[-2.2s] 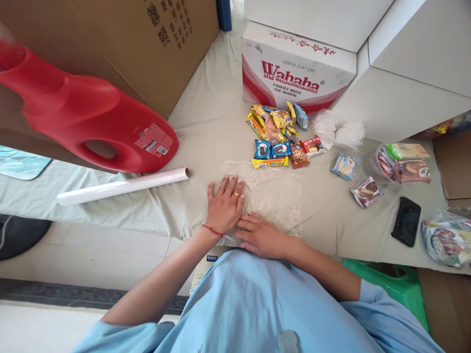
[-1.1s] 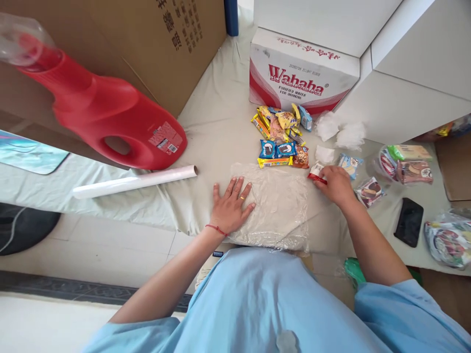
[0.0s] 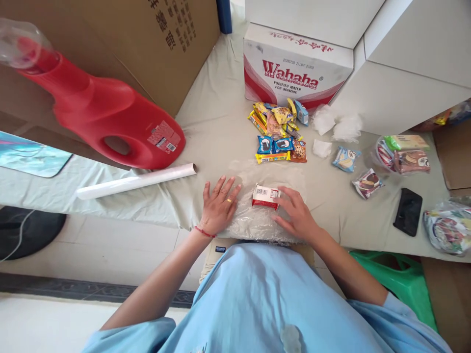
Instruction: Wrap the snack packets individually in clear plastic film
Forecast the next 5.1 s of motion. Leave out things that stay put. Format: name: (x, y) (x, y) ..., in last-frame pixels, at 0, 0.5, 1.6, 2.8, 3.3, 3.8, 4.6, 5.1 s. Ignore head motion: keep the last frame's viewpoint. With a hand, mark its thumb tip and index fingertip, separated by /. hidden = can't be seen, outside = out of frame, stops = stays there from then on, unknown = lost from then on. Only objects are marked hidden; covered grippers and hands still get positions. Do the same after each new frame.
red and white snack packet: (266, 197) (266, 196) (266, 196) (263, 193) (262, 193) (266, 190) (258, 188) (267, 204)
clear plastic film sheet: (266, 202) (262, 202) (266, 190) (265, 193) (270, 193) (276, 193) (258, 188) (267, 204)
left hand: (234, 200)/(242, 187) (221, 200)/(234, 188) (228, 199)/(234, 192) (237, 204)/(247, 203) (251, 196)/(252, 194) (266, 208)/(268, 191) (251, 228)/(258, 228) (266, 203)/(264, 197)
right hand: (272, 219)/(270, 204) (291, 220)/(286, 221) (279, 171)/(271, 164) (266, 206)/(252, 202) (265, 205)/(257, 208) (291, 193)/(294, 186) (249, 196)/(256, 185) (275, 202)/(270, 197)

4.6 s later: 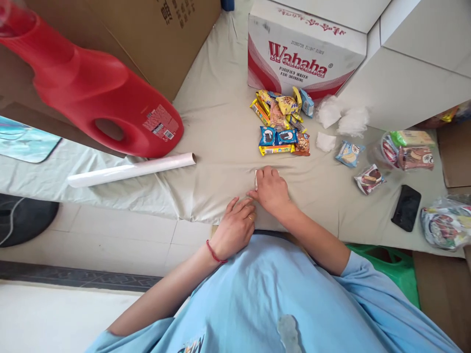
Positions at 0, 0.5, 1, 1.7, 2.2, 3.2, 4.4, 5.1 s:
red and white snack packet: (260, 180) (270, 197) (341, 173) stops
clear plastic film sheet: (260, 180) (270, 196) (341, 173) stops
clear plastic film sheet: (325, 142) (325, 142) (325, 142) (322, 151) (276, 195) (282, 207) (280, 183) (278, 180)
left hand: (252, 220)/(258, 221) (268, 196)/(265, 190) (228, 192)/(232, 189) (227, 201)/(230, 199) (273, 190)/(267, 191) (264, 185)/(260, 196) (245, 169)/(242, 179) (249, 170)/(245, 181)
right hand: (250, 189)/(258, 178) (278, 195)/(272, 191) (351, 168)/(345, 168) (317, 147)/(320, 152) (287, 189)/(286, 192) (298, 178)/(295, 180) (315, 182)/(319, 181) (264, 197)/(262, 199)

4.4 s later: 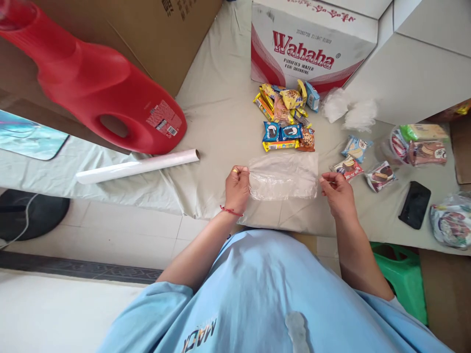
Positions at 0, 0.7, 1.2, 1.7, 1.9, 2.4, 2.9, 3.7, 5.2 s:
clear plastic film sheet: (283, 179) (282, 176) (272, 183) (277, 190) (275, 182) (280, 184) (280, 193) (283, 197) (276, 189)
left hand: (249, 165)/(246, 175) (252, 166)/(248, 177) (252, 168)/(251, 175) (249, 182)/(240, 171) (239, 166)/(229, 171) (272, 181)/(262, 188) (243, 167)/(238, 177) (248, 185)/(242, 198) (240, 191)/(237, 179)
right hand: (320, 178)/(324, 178) (267, 194)/(266, 195) (288, 177)/(290, 182) (306, 168)/(313, 172) (306, 168)/(314, 174) (297, 176)/(302, 179) (321, 170)/(327, 175) (325, 163)/(324, 160) (263, 154)/(263, 159)

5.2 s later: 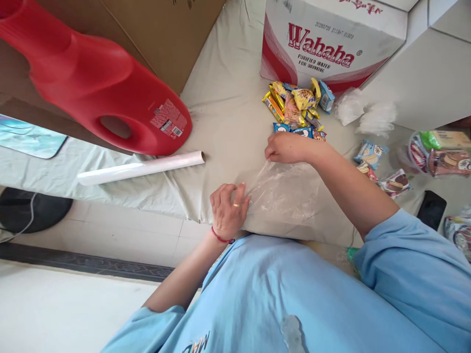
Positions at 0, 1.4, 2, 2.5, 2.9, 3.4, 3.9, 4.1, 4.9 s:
light blue snack packet: (325, 96) (325, 96) (325, 96) (344, 109) (300, 203) (294, 185) (280, 183) (292, 184) (276, 193)
clear plastic film sheet: (283, 194) (273, 191) (278, 195) stops
left hand: (247, 196)/(244, 184) (250, 198)/(255, 177) (259, 209)/(260, 184) (260, 224)/(260, 186) (256, 224)/(260, 184) (250, 226)/(258, 183) (255, 202)/(256, 179) (253, 208)/(253, 180) (250, 213)/(251, 181)
right hand: (272, 158)/(272, 163) (290, 229)/(285, 207) (334, 140)/(335, 132) (346, 113)/(340, 112) (305, 205)/(313, 204) (301, 188)/(307, 193) (282, 193)/(281, 175) (295, 192)/(290, 175) (276, 203)/(274, 184)

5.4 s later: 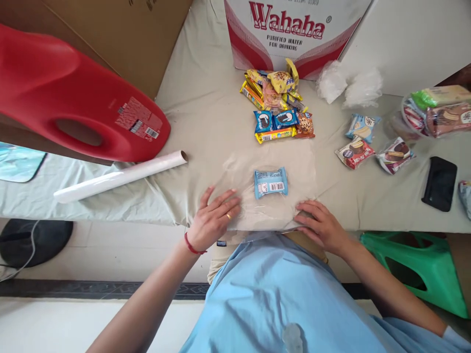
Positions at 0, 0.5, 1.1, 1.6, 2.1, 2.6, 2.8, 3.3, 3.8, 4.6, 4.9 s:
light blue snack packet: (270, 183) (270, 183) (270, 183) (273, 179) (273, 180) (267, 183) (262, 180) (264, 180) (266, 180) (270, 177) (258, 174)
clear plastic film sheet: (271, 190) (264, 181) (268, 177) (264, 167) (268, 169) (265, 177) (260, 177) (261, 177) (265, 180) (281, 180) (258, 174)
left hand: (226, 212)/(244, 206) (235, 205)/(238, 207) (191, 182)/(192, 177) (265, 189)/(277, 178) (266, 190)/(277, 181) (250, 193)/(264, 187) (235, 184)/(240, 179) (239, 170)/(243, 160) (246, 178)/(240, 179) (276, 194)/(280, 182) (278, 205)/(281, 194)
right hand: (301, 227)/(294, 220) (298, 179)/(296, 182) (307, 154)/(307, 155) (269, 148)/(270, 136) (268, 154)/(268, 152) (275, 191)/(264, 184) (273, 191)/(262, 170) (269, 191)/(255, 185) (266, 194)/(256, 193) (301, 179)/(303, 177) (260, 169)/(260, 167)

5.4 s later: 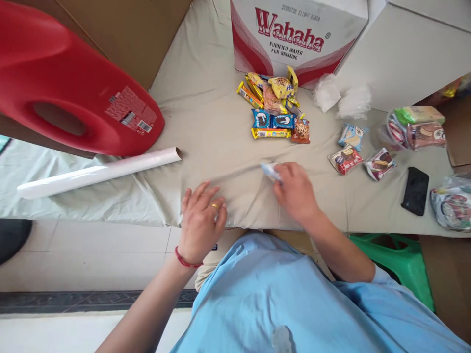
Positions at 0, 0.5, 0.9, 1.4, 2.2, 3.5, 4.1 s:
light blue snack packet: (271, 173) (322, 139) stops
clear plastic film sheet: (271, 173) (322, 139) stops
clear plastic film sheet: (354, 102) (354, 102) (354, 102) (353, 109) (290, 198) (273, 193) (263, 195)
left hand: (222, 206)/(228, 204) (213, 189)/(217, 184) (214, 193)/(218, 185) (212, 192)/(216, 187) (285, 207)/(275, 213) (255, 191)/(252, 201) (249, 187)/(247, 195)
right hand: (279, 180)/(272, 170) (331, 131)/(326, 129) (372, 127)/(373, 124) (370, 113)/(375, 115) (309, 181)/(312, 184) (301, 184)/(304, 183) (273, 207)/(274, 209)

